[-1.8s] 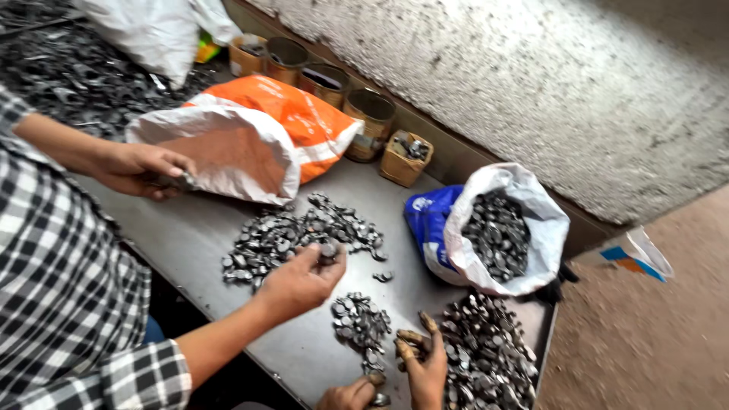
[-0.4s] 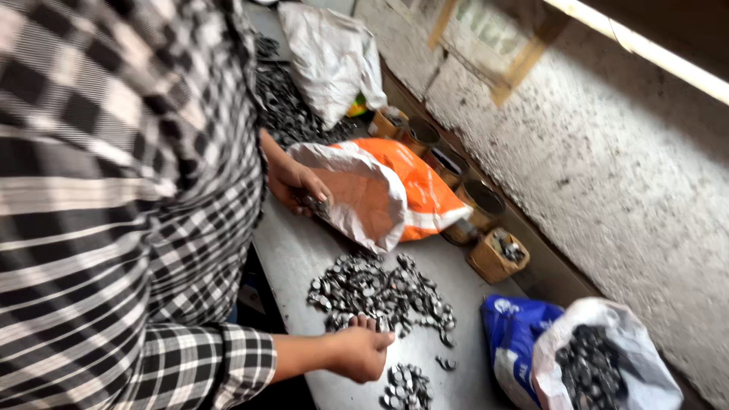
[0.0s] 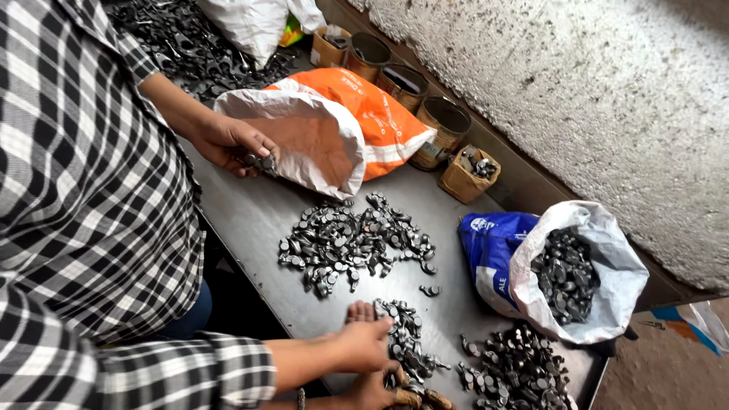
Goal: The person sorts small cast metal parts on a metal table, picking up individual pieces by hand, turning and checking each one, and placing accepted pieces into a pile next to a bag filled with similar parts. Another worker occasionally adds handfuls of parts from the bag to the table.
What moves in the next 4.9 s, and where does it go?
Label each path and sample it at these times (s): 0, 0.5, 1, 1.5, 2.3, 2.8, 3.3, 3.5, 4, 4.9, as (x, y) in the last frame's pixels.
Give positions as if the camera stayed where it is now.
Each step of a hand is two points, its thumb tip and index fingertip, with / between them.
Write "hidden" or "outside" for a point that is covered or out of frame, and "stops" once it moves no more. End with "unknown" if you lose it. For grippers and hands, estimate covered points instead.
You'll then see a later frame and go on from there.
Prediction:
small cast metal part: hidden hidden hidden (423, 376) (420, 406) outside hidden hidden hidden hidden
left hand: (374, 312)/(385, 306) (404, 358)/(414, 361) (410, 344)/(409, 345) (401, 377)/(406, 349) (416, 409)/(413, 384) (410, 399)/(413, 402) (403, 385)/(396, 385) (402, 390)/(396, 383) outside/(410, 394) outside/(407, 396)
right hand: (404, 356)/(409, 342) (405, 407)/(407, 392) (438, 377)/(451, 362) (420, 387)/(429, 365) outside outside (444, 397)/(456, 379) (425, 399)/(438, 381) outside outside/(436, 408)

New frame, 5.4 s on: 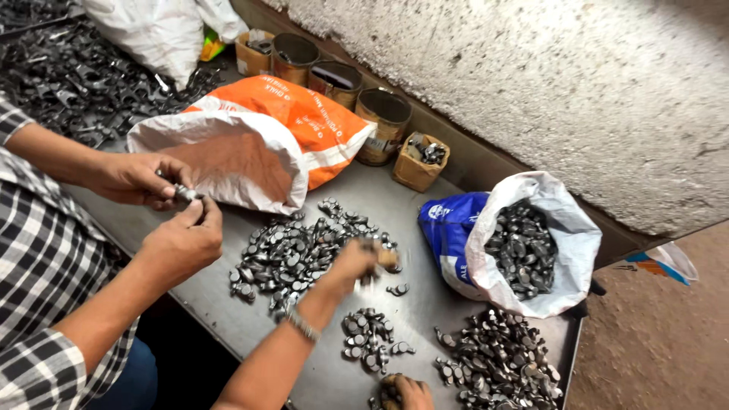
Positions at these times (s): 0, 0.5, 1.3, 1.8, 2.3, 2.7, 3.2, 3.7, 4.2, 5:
handful of cast metal parts: (387, 396) (388, 409) outside outside outside outside (488, 378) hidden hidden hidden
left hand: (397, 251)/(398, 248) (408, 240)/(411, 235) outside/(385, 395) (394, 397)/(390, 397) (397, 396)/(393, 398) (395, 395)/(393, 402) (386, 396)/(374, 379) outside/(373, 396) (406, 407)/outside (401, 402)/outside
right hand: (376, 396)/(375, 365) (387, 404)/(390, 383) outside/(428, 406) outside/(418, 403) outside/(422, 408) outside (459, 405)/(470, 394) outside outside/(432, 409) outside

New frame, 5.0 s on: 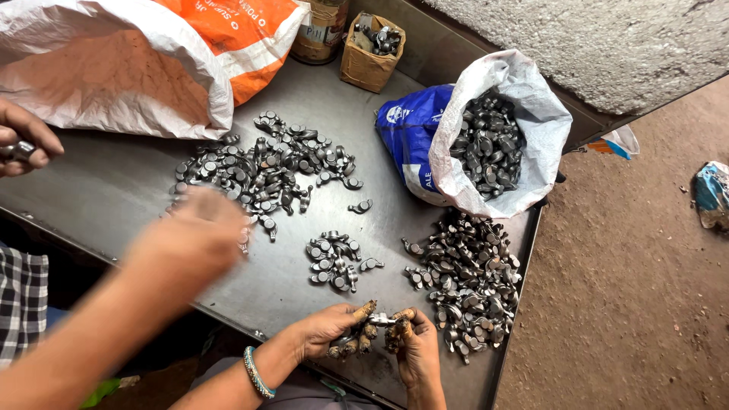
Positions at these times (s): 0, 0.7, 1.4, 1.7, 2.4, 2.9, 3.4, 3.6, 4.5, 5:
handful of cast metal parts: (349, 336) (331, 299) (336, 306) (338, 309) (341, 318) (451, 212) hidden hidden hidden hidden
handful of cast metal parts: (391, 327) (376, 319) (386, 326) (387, 324) (394, 318) (470, 285) hidden hidden hidden hidden
left hand: (373, 308)/(380, 322) (343, 267)/(357, 281) (345, 280)/(358, 291) (349, 286)/(361, 296) (355, 295)/(366, 301) (467, 178)/(473, 184) (384, 249)/(378, 215) (323, 295)/(312, 229) (374, 327)/(369, 292) (366, 307)/(367, 302)
right hand: (404, 320)/(402, 314) (365, 329)/(382, 309) (398, 333)/(396, 303) (398, 330)/(397, 301) (407, 325)/(402, 301) (461, 283)/(471, 272) (391, 282)/(393, 259) (368, 276)/(367, 252) (398, 313)/(397, 299) (399, 315)/(395, 302)

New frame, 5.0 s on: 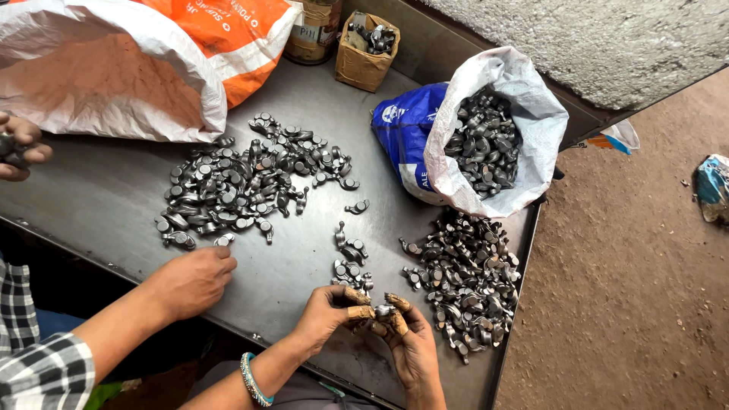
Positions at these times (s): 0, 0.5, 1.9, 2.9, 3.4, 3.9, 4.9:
small cast metal part: (383, 311) (466, 297) hidden hidden hidden hidden hidden
small cast metal part: hidden hidden (381, 300) (383, 314) (474, 284) hidden hidden
left hand: (363, 308)/(364, 303) (344, 299)/(342, 255) (338, 313)/(340, 272) (366, 314)/(367, 307) (345, 276)/(340, 259) (350, 279)/(344, 264) (343, 284)/(338, 270)
right hand: (396, 315)/(392, 302) (440, 288)/(452, 276) (388, 306)/(389, 290) (397, 313)/(392, 304) (457, 279)/(470, 275) (356, 321)/(371, 298) (437, 294)/(447, 282)

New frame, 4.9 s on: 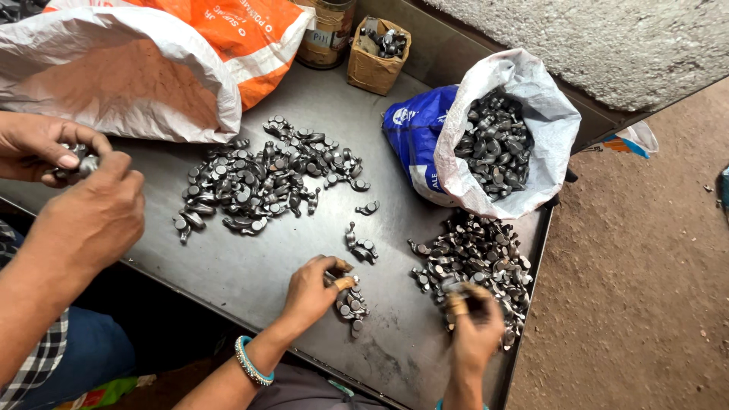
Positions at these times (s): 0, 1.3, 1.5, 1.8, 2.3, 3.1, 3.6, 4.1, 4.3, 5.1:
handful of cast metal parts: hidden (404, 316) (405, 315) (387, 298) (385, 302) (390, 315) (355, 301) (401, 308) (407, 315) (497, 282)
handful of cast metal parts: hidden (363, 304) (361, 304) (357, 308) (351, 296) (352, 323) (331, 273) (351, 313) stops
left hand: (353, 285)/(348, 271) (363, 318)/(355, 282) (366, 317)/(356, 279) (358, 279)/(358, 287) (358, 288)/(353, 282) (370, 294)/(375, 313) (332, 249)/(340, 258) (371, 297)/(365, 300) (370, 295)/(363, 303) (362, 288)/(359, 298)
right hand: (447, 296)/(457, 285) (419, 325)/(423, 295) (417, 322)/(419, 296) (387, 313)/(394, 295) (378, 307)/(383, 293) (400, 306)/(393, 304) (345, 313)/(358, 290) (416, 311)/(418, 285) (422, 318)/(423, 291) (480, 283)/(497, 276)

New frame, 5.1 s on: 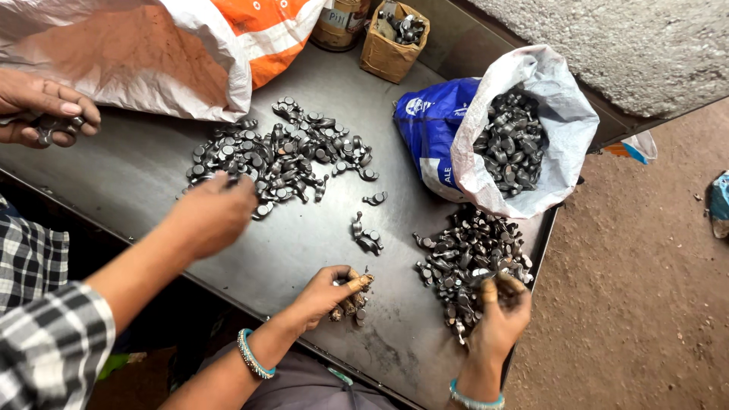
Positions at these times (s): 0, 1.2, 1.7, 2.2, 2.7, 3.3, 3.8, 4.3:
handful of cast metal parts: (351, 300) (346, 295) (348, 267) hidden hidden hidden hidden hidden
left hand: (364, 279)/(360, 289) (362, 273)/(363, 284) (366, 258)/(369, 247) (376, 255)/(376, 238) (373, 309)/(366, 296) (375, 307)/(369, 315) (354, 264)/(356, 247) (369, 273)/(372, 249)
right hand: (481, 280)/(499, 275) (417, 315)/(423, 288) (374, 261)/(382, 235) (374, 296)/(370, 279) (400, 331)/(409, 312) (406, 317)/(407, 307) (361, 286)/(391, 267) (405, 308)/(413, 286)

